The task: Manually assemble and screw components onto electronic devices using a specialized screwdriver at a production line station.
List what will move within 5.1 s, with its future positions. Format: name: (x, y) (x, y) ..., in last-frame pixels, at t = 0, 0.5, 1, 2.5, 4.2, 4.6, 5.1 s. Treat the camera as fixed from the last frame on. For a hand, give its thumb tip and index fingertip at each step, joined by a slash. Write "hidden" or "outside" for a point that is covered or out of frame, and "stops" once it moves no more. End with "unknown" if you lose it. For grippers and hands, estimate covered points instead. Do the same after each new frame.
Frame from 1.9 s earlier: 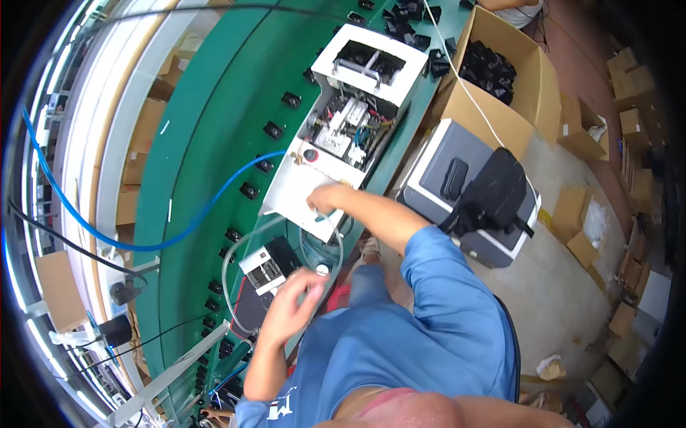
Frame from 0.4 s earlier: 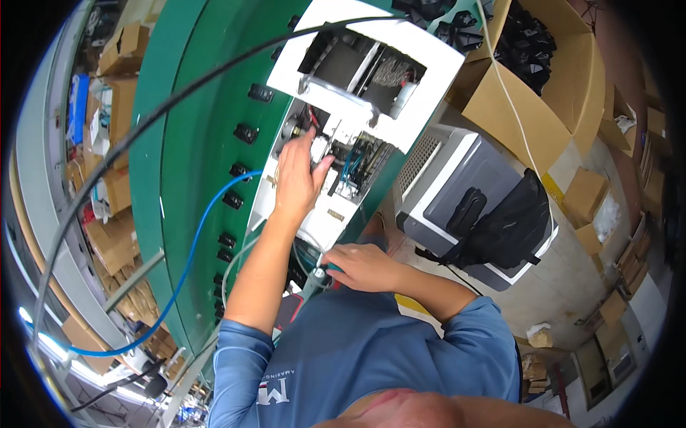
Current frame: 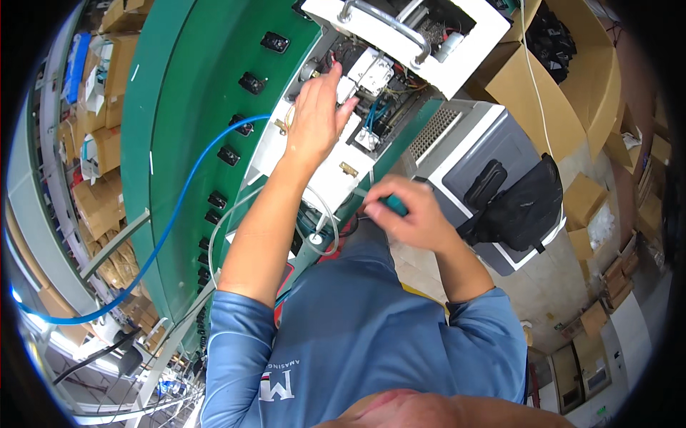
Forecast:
teal T-handle hex key: (392, 204) (413, 160) (404, 139) (386, 213) hidden (311, 217) (311, 217)
green electric screwdriver: hidden hidden hidden hidden (197, 267) (186, 272) (211, 284)
left hand: (352, 101)/(338, 65) (347, 91)/(338, 61) (343, 88)/(337, 61) (299, 219)/(302, 232) (318, 293)/(323, 290) (319, 289)/(320, 283) (279, 308)/(283, 307)
right hand: (373, 206)/(371, 200) (392, 155)/(391, 148) (387, 130)/(386, 127) (366, 231)/(360, 231) (260, 266)/(265, 260) (205, 307)/(195, 293) (217, 319)/(212, 308)

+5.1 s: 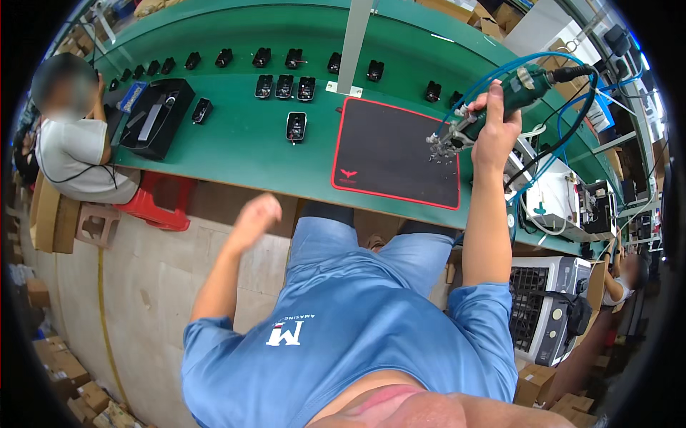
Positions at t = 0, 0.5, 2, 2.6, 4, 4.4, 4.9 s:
green electric screwdriver: (506, 98) (512, 119) (510, 119) (498, 133) (467, 122) (519, 148) (517, 155)
black plastic device housing: (296, 126) (297, 127) (407, 158) (407, 158) (403, 163) (369, 138) (317, 105)
left hand: (276, 210)/(274, 219) (298, 154)/(297, 111) (410, 187)/(412, 149) (412, 187)/(412, 149) (405, 190)/(403, 155) (270, 101)/(266, 65) (267, 111)/(275, 81)
right hand: (496, 86)/(489, 82) (542, 124)/(493, 92) (537, 122)/(476, 83) (514, 137)/(459, 103) (479, 126)/(451, 94) (555, 144)/(506, 107) (536, 158)/(493, 128)

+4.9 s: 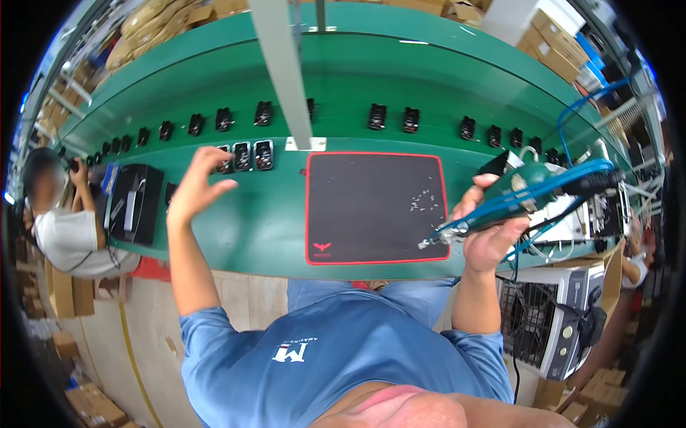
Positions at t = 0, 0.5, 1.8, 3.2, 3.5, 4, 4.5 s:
green electric screwdriver: (510, 197) (508, 211) (464, 199) (443, 195) (504, 171) (497, 204) (495, 203)
black plastic device housing: (269, 187) (207, 167) stops
black plastic device housing: (377, 116) (374, 122) (377, 230) (376, 238) (381, 227) (343, 162) (313, 113)
black plastic device housing: (411, 120) (411, 120) (411, 120) (411, 120) (411, 120) (411, 120) (389, 125)
left hand: (230, 189)/(230, 155) (377, 140)/(375, 106) (387, 250)/(387, 208) (387, 252)/(385, 211) (387, 240)/(394, 196) (317, 116)/(318, 100) (377, 139)/(377, 106)
right hand: (529, 227)/(476, 178) (526, 242)/(476, 193) (490, 234)/(426, 175) (469, 228)/(409, 176) (541, 212)/(464, 144) (514, 232)/(470, 184) (514, 226)/(467, 183)

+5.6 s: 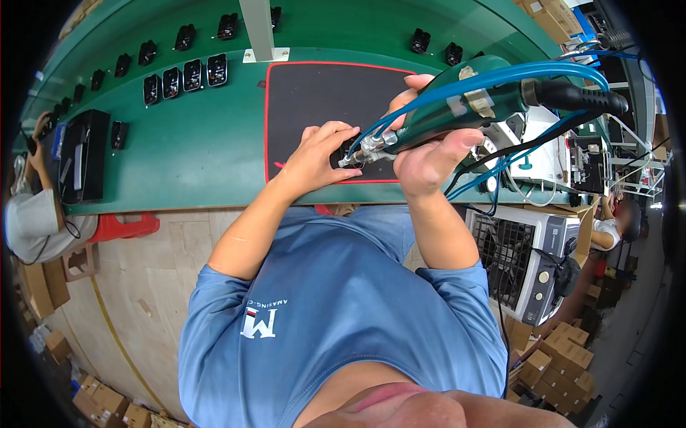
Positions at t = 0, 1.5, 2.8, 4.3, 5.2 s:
green electric screwdriver: (456, 105) (439, 81) (482, 157) (452, 104) (442, 93)
black plastic device housing: (345, 155) (350, 154) (291, 16) stops
black plastic device housing: (420, 41) (420, 41) (389, 53) (342, 151) (344, 156)
left hand: (355, 175)/(358, 130) (352, 172)/(354, 130) (379, 77)/(385, 38) (353, 173)/(353, 126) (352, 174)/(352, 132)
right hand: (494, 145)/(412, 77) (486, 122)/(395, 57) (489, 191)/(443, 135) (493, 141)/(407, 72) (493, 128)/(407, 57)

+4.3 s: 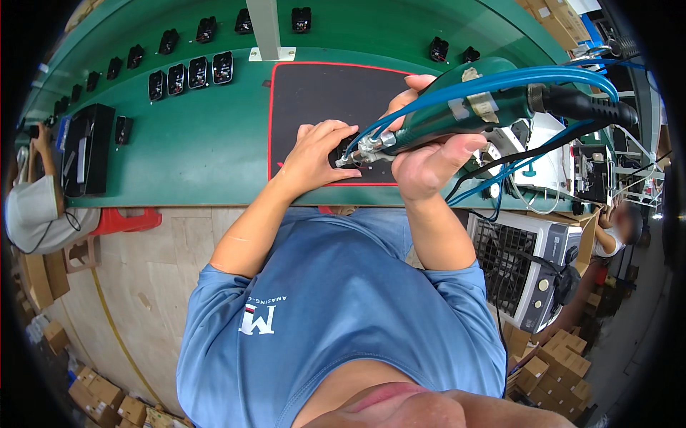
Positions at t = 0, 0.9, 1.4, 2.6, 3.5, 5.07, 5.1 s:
green electric screwdriver: (456, 109) (445, 99) (443, 110) (506, 157) (466, 104) (438, 99) (441, 99)
black plastic device housing: (344, 153) (346, 157) (344, 160) (306, 18) stops
black plastic device housing: (437, 49) (437, 49) (437, 49) (437, 49) (348, 156) stops
left hand: (356, 175)/(357, 128) (355, 175)/(355, 134) (357, 179)/(355, 136) (390, 58)/(407, 21) (356, 178)/(354, 130) stops
right hand: (496, 149)/(412, 76) (496, 135)/(411, 61) (476, 146)/(393, 84) (512, 193)/(468, 130) (511, 154)/(415, 70) (477, 141)/(397, 70) (480, 140)/(400, 67)

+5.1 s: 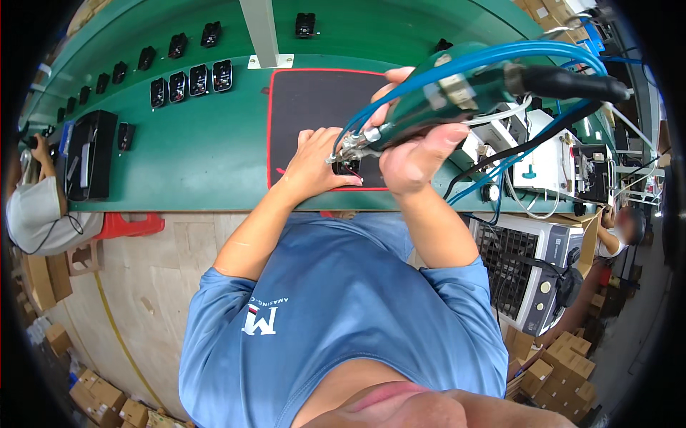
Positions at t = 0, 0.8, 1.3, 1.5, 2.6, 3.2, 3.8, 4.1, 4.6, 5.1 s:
green electric screwdriver: (434, 102) (428, 103) (522, 87) (514, 76) (525, 80) (523, 86) (510, 75) (514, 78) (514, 95) (467, 90)
left hand: (357, 183)/(354, 135) (359, 184)/(354, 136) (361, 182)/(358, 134) (361, 180)/(357, 133) (387, 136)/(394, 132) (391, 134)/(398, 128) (390, 141)/(391, 126) (392, 138)/(390, 130) (384, 120)/(396, 115) (346, 178)/(349, 122)
right hand: (472, 142)/(394, 71) (466, 140)/(394, 73) (591, 166)/(482, 28) (581, 133)/(477, 27) (576, 125)/(495, 43) (563, 125)/(485, 50) (547, 117)/(468, 42) (549, 119)/(474, 45) (545, 129)/(482, 59) (507, 126)/(439, 62)

